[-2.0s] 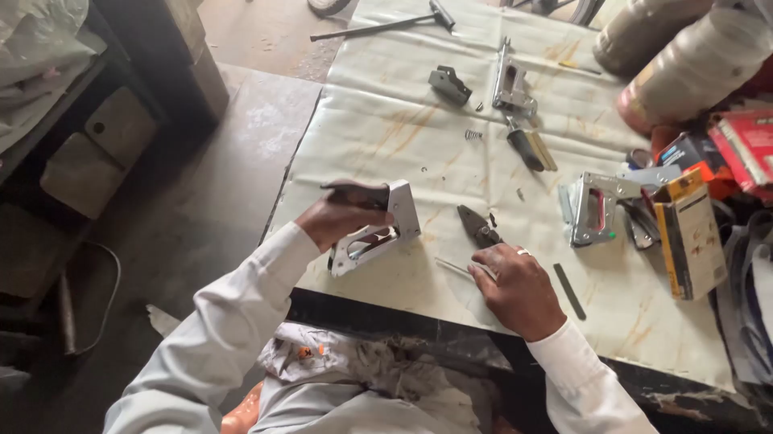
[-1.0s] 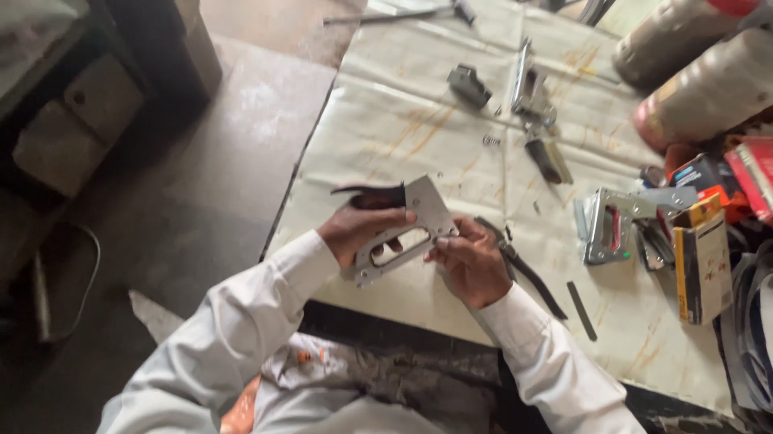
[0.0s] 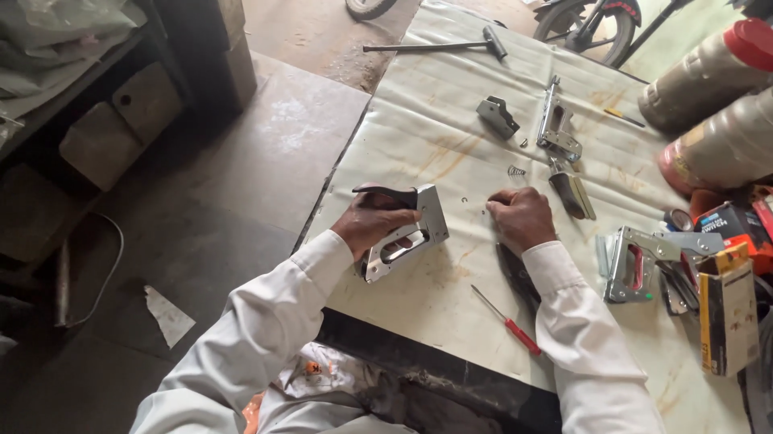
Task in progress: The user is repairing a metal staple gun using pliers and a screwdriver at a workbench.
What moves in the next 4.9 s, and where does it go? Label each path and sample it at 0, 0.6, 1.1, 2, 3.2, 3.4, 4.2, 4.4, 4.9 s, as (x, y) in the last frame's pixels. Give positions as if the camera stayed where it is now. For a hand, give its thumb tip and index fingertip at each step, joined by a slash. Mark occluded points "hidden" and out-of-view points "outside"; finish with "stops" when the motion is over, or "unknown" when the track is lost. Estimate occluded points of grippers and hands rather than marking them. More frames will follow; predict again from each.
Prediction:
silver staple gun with black handle: (405, 229) (407, 235) (411, 230) (405, 233) (415, 230) (420, 233) (421, 241) (424, 243) (449, 236)
pliers with dark handles: (518, 274) (518, 274) (518, 274) (518, 274) (518, 274) (531, 279) (533, 290) (533, 290) (535, 268)
tiny metal retaining clip: (465, 199) (463, 202) (452, 210) hidden (477, 231) stops
left hand: (418, 215)/(417, 211) (425, 226)/(425, 219) (427, 220)/(429, 211) (427, 219)/(431, 214) (433, 216)/(433, 214) (433, 217)/(432, 207) (435, 227)/(434, 216) (440, 236)/(435, 216) (450, 253)/(462, 229)
right hand: (488, 204)/(489, 200) (468, 199)/(467, 196) (459, 214)/(452, 206) (438, 219)/(434, 204) (498, 265)/(511, 250) (523, 290)/(537, 274) (481, 242)/(483, 236) (484, 242)/(482, 238) (518, 265)/(539, 244)

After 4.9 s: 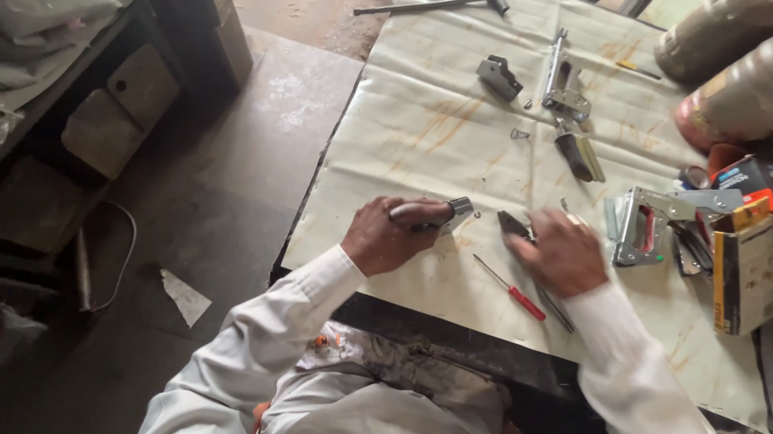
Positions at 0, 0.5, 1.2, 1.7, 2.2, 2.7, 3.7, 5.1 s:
silver staple gun with black handle: (432, 218) (418, 250) (409, 247) (410, 246) (438, 213) (448, 210) (443, 218) (426, 208)
pliers with dark handles: (527, 246) (544, 232) (484, 226) (483, 236) (539, 257) (556, 272) stops
left hand: (434, 236)/(446, 211) (423, 260)/(426, 237) (406, 252)/(411, 228) (411, 252)/(423, 229) (442, 229)/(444, 206) (453, 228)/(457, 207) (442, 231)/(446, 222) (431, 224)/(438, 208)
right hand: (508, 244)/(529, 222) (530, 248)/(544, 224) (481, 218)/(489, 217) (484, 224)/(483, 223) (524, 262)/(535, 233) (489, 213)/(485, 205) (485, 219)/(489, 214) (455, 223)/(457, 217)

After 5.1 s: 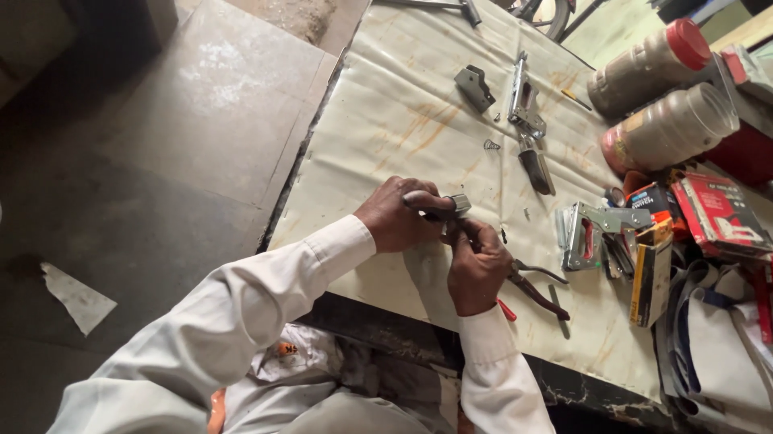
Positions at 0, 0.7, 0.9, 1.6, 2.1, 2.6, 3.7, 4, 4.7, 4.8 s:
silver staple gun with black handle: (437, 210) (430, 217) (431, 219) (419, 221) stops
left hand: (443, 226)/(448, 211) (445, 230)/(447, 207) (446, 231)/(446, 208) (442, 226)/(441, 207) (441, 220)/(438, 207) (437, 220)/(434, 201) (436, 211)/(433, 186) (438, 218)/(433, 203) (440, 222)/(434, 202) (441, 223)/(433, 204)
right hand: (457, 225)/(459, 220) (455, 228)/(453, 217) (455, 226)/(454, 218) (458, 225)/(462, 211) (456, 224)/(456, 213) (454, 237)/(449, 226) (416, 257)/(416, 252) (424, 272)/(411, 261) (452, 243)/(451, 231) (455, 239)/(453, 230)

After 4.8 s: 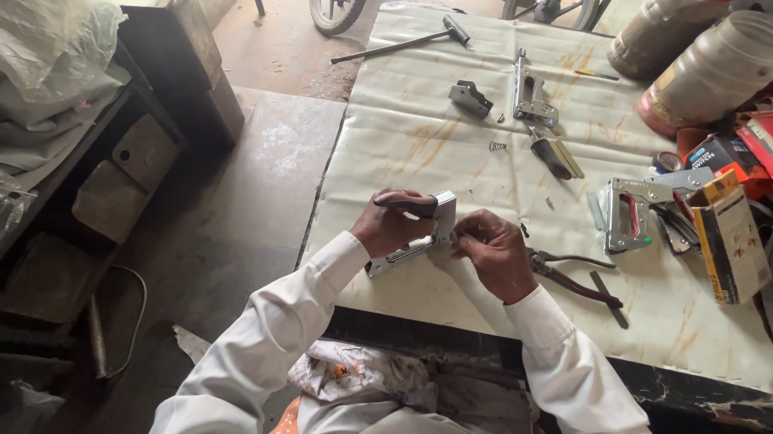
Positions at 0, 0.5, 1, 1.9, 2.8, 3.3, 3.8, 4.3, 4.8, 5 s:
tiny metal retaining clip: (453, 237) (451, 219) hidden hidden hidden hidden hidden hidden hidden (461, 225)
right hand: (457, 238)/(454, 230) (451, 220)/(448, 215) (447, 218)/(447, 213) (444, 221)/(444, 212) (436, 257)/(441, 225) (447, 244)/(448, 226) (439, 216)/(439, 209) (441, 216)/(439, 208) (442, 217)/(438, 213) (464, 225)/(463, 218)

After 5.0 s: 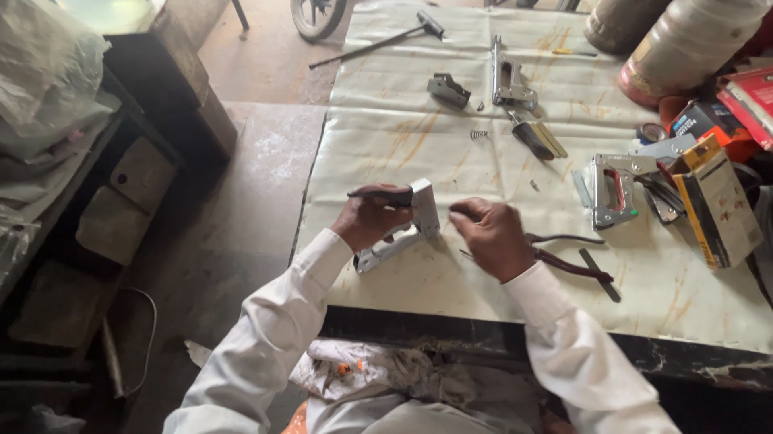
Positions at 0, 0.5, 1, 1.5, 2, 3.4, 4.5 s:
silver staple gun with black handle: (397, 222) (400, 223) (400, 226) (399, 224) (403, 225) (412, 219) (417, 212)
pliers with dark handles: (543, 251) (543, 251) (543, 251) (543, 251) (544, 250) (497, 243) (498, 241)
red-handled screwdriver: (505, 276) (505, 276) (505, 276) (505, 276) (509, 267) (492, 263) (492, 263)
left hand: (413, 214)/(410, 195) (416, 216)/(417, 200) (423, 218)/(419, 206) (419, 217)/(415, 204) (421, 219)/(417, 196) (424, 226)/(428, 204) (431, 223)/(433, 205)
right hand: (453, 213)/(452, 206) (433, 202)/(432, 193) (430, 206)/(430, 201) (494, 280)/(503, 265) (554, 268)/(553, 238) (518, 278)/(506, 247) (471, 253)/(473, 238)

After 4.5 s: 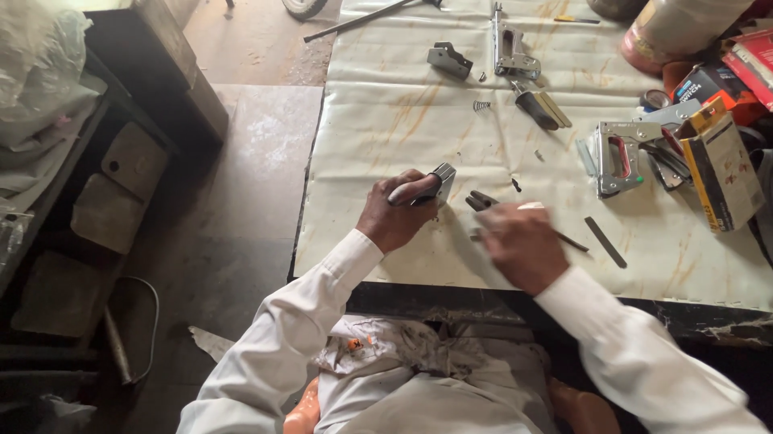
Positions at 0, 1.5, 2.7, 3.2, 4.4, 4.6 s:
pliers with dark handles: (507, 219) (520, 230) stops
right hand: (478, 233)/(479, 219) (447, 245)/(455, 238) (453, 195)/(451, 186) (451, 199)/(451, 189) (456, 208)/(449, 192) (460, 213)/(448, 192)

